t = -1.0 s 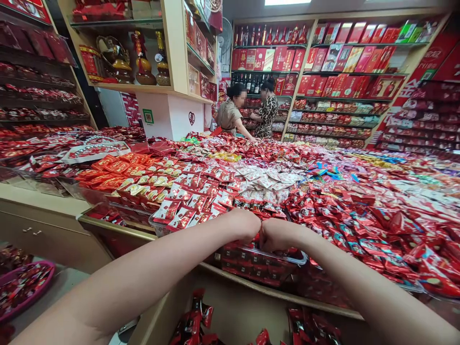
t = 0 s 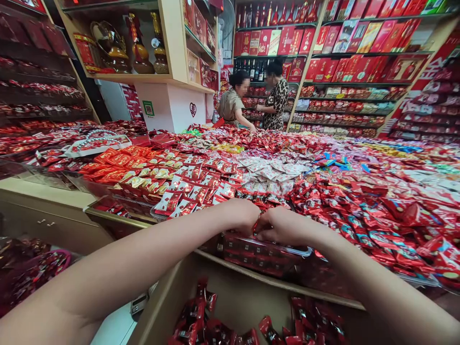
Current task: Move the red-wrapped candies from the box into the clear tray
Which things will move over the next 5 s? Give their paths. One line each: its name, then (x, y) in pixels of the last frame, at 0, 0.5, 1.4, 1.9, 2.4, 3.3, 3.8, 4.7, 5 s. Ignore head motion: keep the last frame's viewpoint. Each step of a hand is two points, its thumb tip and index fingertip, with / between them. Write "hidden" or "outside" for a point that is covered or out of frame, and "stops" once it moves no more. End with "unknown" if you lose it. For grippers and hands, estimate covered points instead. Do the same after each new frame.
left hand: (249, 238)/(249, 231) (247, 238)/(246, 236) (246, 237)/(246, 238) (247, 236)/(248, 237) (257, 239)/(256, 237) (260, 240)/(258, 237) (257, 239)/(255, 233) (268, 240)/(266, 233) (270, 242)/(269, 233)
right hand: (266, 236)/(259, 238) (264, 240)/(258, 248) (271, 241)/(266, 247) (276, 243)/(271, 248) (281, 244)/(272, 240) (290, 239)/(283, 239) (288, 238)/(273, 236) (295, 243)/(288, 237) (292, 244)/(284, 240)

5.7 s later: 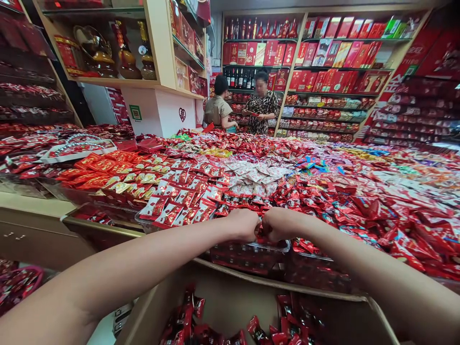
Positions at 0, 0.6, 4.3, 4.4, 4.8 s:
left hand: (253, 238)/(254, 237) (256, 239)/(260, 239) (232, 231)/(239, 227) (232, 231)/(238, 228) (231, 230)/(231, 230)

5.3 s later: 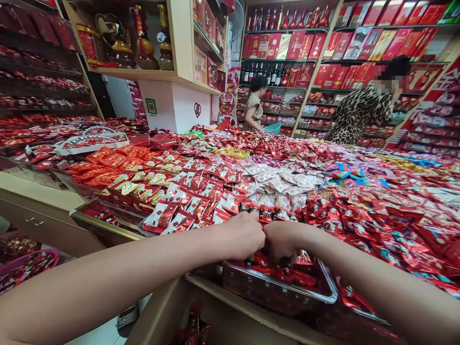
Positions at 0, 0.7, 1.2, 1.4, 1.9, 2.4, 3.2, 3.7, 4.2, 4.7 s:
red-wrapped candy: hidden hidden (269, 280) (269, 301) outside (267, 331) (255, 198) hidden hidden hidden
left hand: (252, 248)/(249, 250) (238, 246)/(238, 246) (288, 298)/(293, 252) (281, 334)/(272, 262) (259, 342)/(274, 328) (275, 340)/(292, 329) outside/(282, 336) unknown
right hand: (276, 265)/(276, 262) (279, 267)/(280, 269) (287, 276)/(279, 243) (286, 306)/(286, 285) outside/(276, 323) (279, 314)/(282, 325) (254, 195)/(255, 198) (256, 216)/(255, 217) (246, 256)/(245, 252) (258, 246)/(259, 255)

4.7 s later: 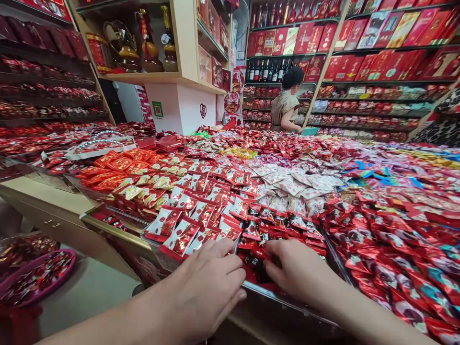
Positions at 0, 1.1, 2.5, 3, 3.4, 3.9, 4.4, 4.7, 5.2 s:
left hand: (242, 289)/(242, 287) (255, 239)/(258, 256) unknown
right hand: (271, 258)/(273, 268) (261, 255)/(255, 268) (260, 251)/(260, 259) (275, 267)/(272, 280) (297, 266)/(292, 273) (330, 274)/(327, 263) (332, 258)/(320, 260) (317, 265)/(297, 265) (287, 288)/(271, 289)

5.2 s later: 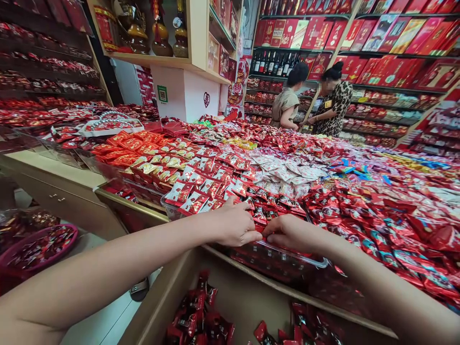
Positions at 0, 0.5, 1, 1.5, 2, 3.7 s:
left hand: (261, 236)/(250, 241) (250, 233)/(253, 238) (252, 232)/(252, 240) (257, 232)/(257, 233) (259, 238)/(255, 237) (260, 343)/(269, 293)
right hand: (273, 238)/(261, 241) (281, 242)/(277, 249) (279, 241)/(278, 249) (279, 237)/(275, 243) (276, 236)/(274, 244) unknown

